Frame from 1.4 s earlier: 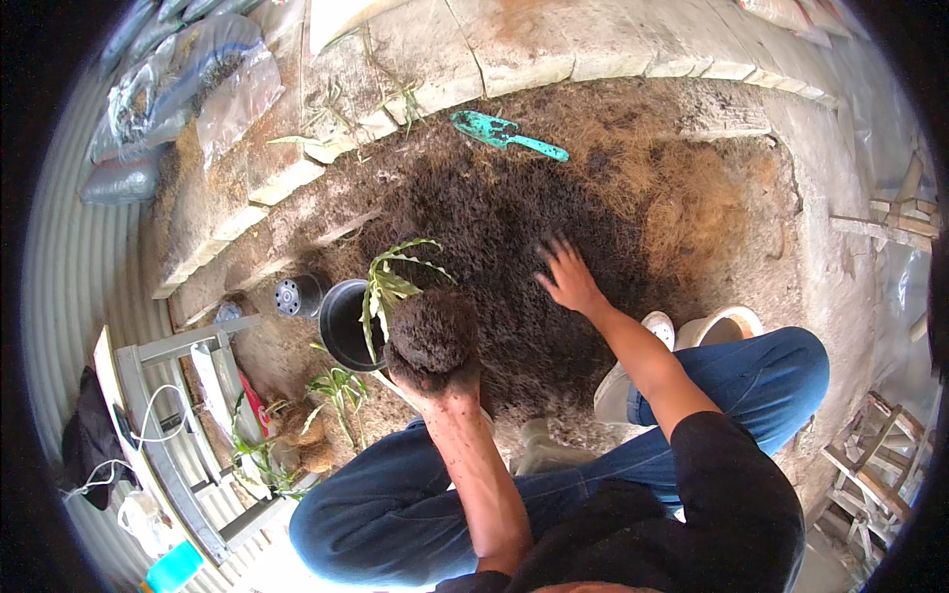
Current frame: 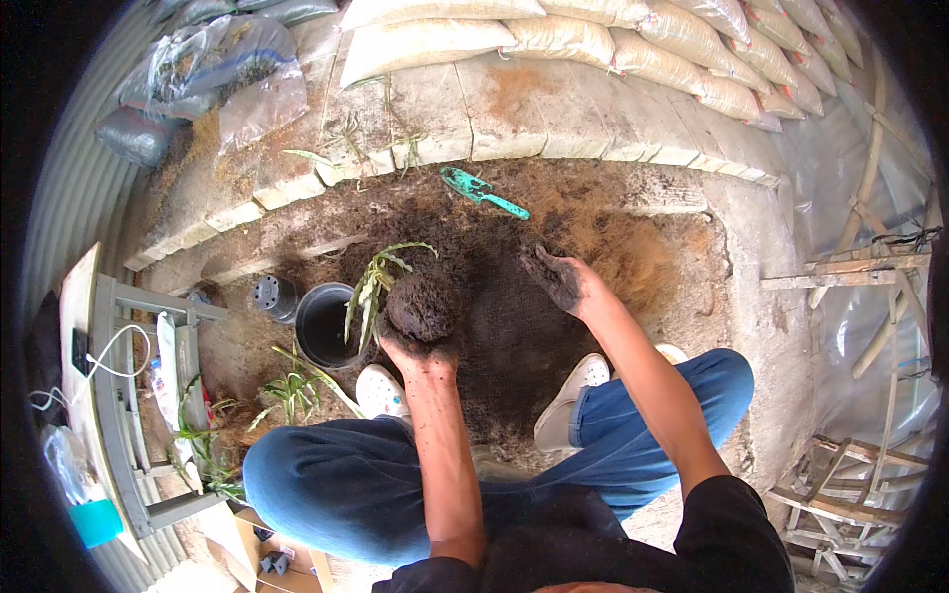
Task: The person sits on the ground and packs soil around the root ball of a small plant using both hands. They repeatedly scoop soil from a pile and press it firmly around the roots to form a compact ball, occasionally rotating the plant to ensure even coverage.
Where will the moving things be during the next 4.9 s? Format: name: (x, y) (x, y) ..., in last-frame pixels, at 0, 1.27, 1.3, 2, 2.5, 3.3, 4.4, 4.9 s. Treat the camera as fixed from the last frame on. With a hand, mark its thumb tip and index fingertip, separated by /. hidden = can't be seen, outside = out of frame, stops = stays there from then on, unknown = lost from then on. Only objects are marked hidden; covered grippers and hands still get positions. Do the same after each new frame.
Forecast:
small leafy plant with soil root ball: (423, 305) (465, 301) (466, 302) (483, 307) (517, 304) (529, 301) (535, 305) (544, 313)
left hand: (379, 298)/(402, 274) (430, 291)/(455, 272) (429, 291)/(454, 273) (462, 291)/(486, 273) (466, 284)/(500, 268) (530, 287)/(501, 272) (486, 287)/(510, 266) (544, 306)/(531, 271)
right hand: (546, 251)/(530, 245) (566, 264)/(550, 254) (566, 263)/(550, 253) (499, 320)/(493, 294) (566, 264)/(526, 265) (550, 282)/(531, 271) (567, 264)/(531, 269) (559, 282)/(535, 279)

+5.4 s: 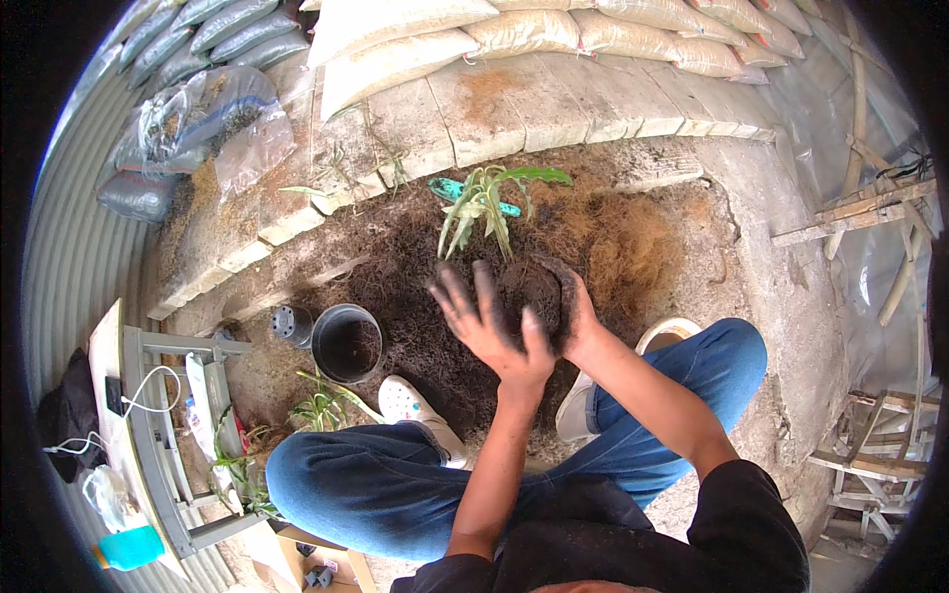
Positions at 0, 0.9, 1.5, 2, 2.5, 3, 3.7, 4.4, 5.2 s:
small leafy plant with soil root ball: (529, 298) (520, 298) (515, 303) (479, 303) (525, 288) (476, 308) (467, 313) (474, 311) (492, 306)
left hand: (526, 307)/(477, 263) (522, 298)/(475, 261) (441, 293)/(469, 266) (436, 290)/(469, 264) (452, 276)/(481, 251) (434, 294)/(461, 266) (421, 296)/(448, 263) (426, 294)/(456, 263) (450, 289)/(480, 269)
right hand: (545, 265)/(519, 265) (541, 271)/(518, 265) (540, 264)/(513, 264) (563, 242)/(517, 236) (555, 249)/(519, 250) (538, 269)/(496, 248) (507, 293)/(506, 272) (509, 292)/(511, 276) (520, 293)/(514, 237)

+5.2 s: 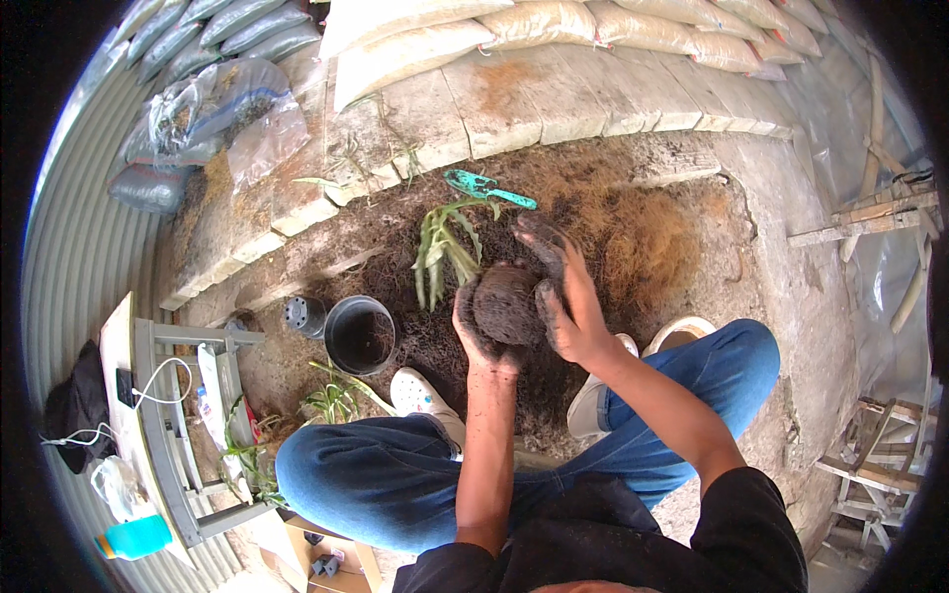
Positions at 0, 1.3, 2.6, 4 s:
small leafy plant with soil root ball: (507, 302) (512, 305) (495, 303) (542, 297)
left hand: (465, 284)/(496, 265) (469, 289)/(493, 267) (447, 290)/(473, 271) (480, 272)/(511, 248)
right hand: (536, 291)/(530, 234) (518, 333)/(519, 262) (502, 336)/(493, 267) (570, 249)/(535, 249)

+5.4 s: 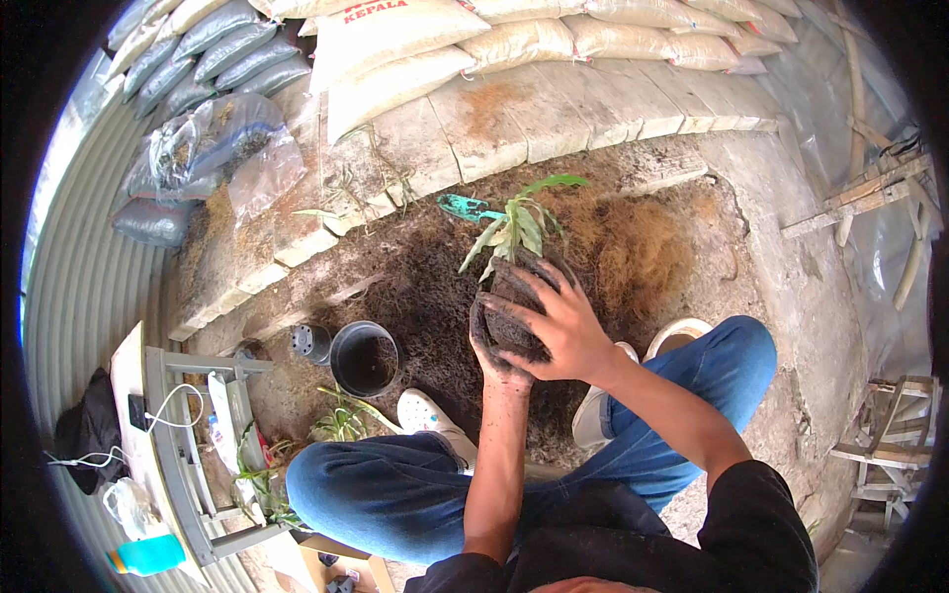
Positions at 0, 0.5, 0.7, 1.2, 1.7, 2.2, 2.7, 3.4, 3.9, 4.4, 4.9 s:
small leafy plant with soil root ball: (512, 314) (515, 315) (513, 312) (534, 310) (523, 317) (520, 310) (522, 315) (546, 295) (518, 314) (496, 295) (447, 316)
left hand: (477, 309)/(497, 281) (481, 303)/(499, 280) (479, 302)/(500, 279) (474, 295)/(493, 270) (491, 317)/(485, 292) (467, 309)/(483, 281) (464, 308)/(487, 274) (453, 310)/(484, 274) (465, 301)/(501, 271) (414, 294)/(453, 267) (403, 313)/(426, 293)
right hand: (509, 352)/(491, 302) (510, 330)/(502, 278) (517, 311)/(514, 248) (548, 258)/(520, 263) (529, 291)/(507, 288) (547, 266)/(523, 266) (536, 273)/(515, 274) (554, 254)/(532, 255) (528, 261)/(528, 241) (510, 253)/(484, 268) (557, 288)/(574, 285)

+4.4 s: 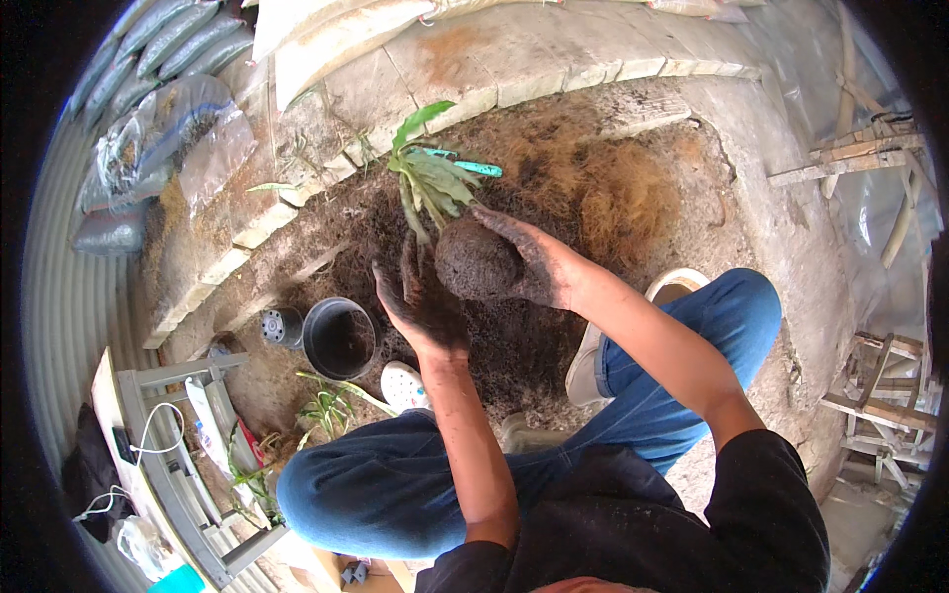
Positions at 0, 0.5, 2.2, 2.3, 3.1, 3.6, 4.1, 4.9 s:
small leafy plant with soil root ball: (476, 259) (422, 285) (431, 300) (432, 299) (420, 309) (387, 329) (393, 330) (397, 327)
left hand: (381, 269)/(423, 230) (372, 289)/(396, 262) (389, 303)/(406, 286) (390, 303)/(407, 286) (379, 315)/(395, 293) (353, 339)/(363, 315) (356, 338)/(367, 313) (367, 332)/(375, 309)
right hand: (490, 210)/(460, 229) (538, 240)/(556, 235) (530, 275)/(539, 248) (530, 279)/(539, 253) (501, 305)/(508, 278) (467, 315)/(467, 283) (485, 323)/(481, 297) (474, 345)/(467, 308)

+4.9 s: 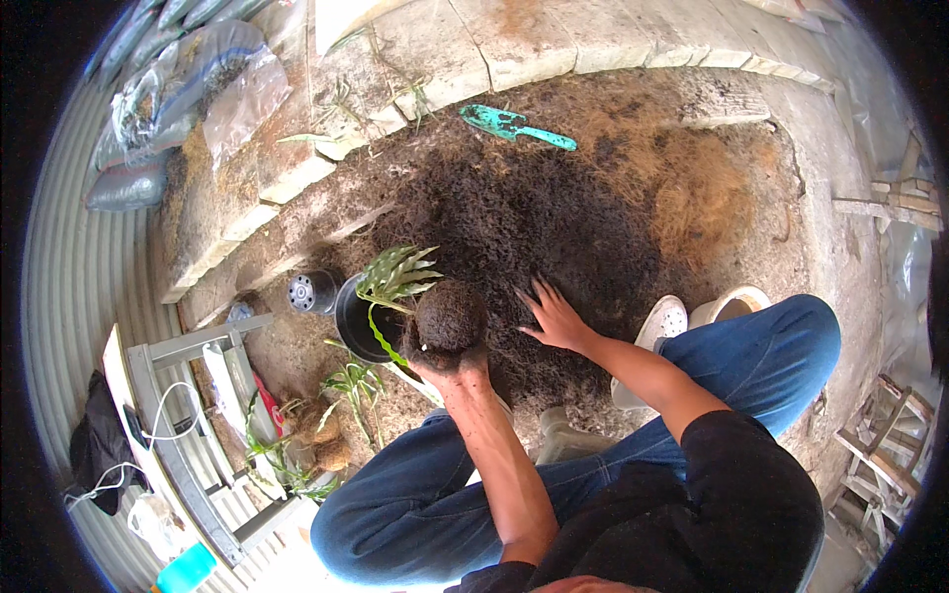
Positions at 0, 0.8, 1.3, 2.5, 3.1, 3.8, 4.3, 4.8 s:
small leafy plant with soil root ball: (449, 316) (453, 312) (440, 258) (437, 264) (470, 252) (515, 256) (520, 259) (523, 266)
handful of dark soil: hidden hidden (530, 157) (626, 174) (671, 146) (615, 194) (608, 191) (595, 202)
left hand: (414, 320)/(425, 293) (415, 312)/(430, 282) (377, 270)/(404, 212) (373, 255)/(414, 212) (404, 241)/(440, 206) (451, 237)/(494, 198) (461, 246)/(502, 205) (465, 249)/(509, 216)
right hand: (522, 329)/(519, 289) (545, 254)/(544, 251) (541, 136)/(512, 143) (617, 138)/(619, 146) (670, 114)/(651, 115) (617, 153)/(582, 155) (629, 154)/(587, 157) (610, 174)/(577, 168)

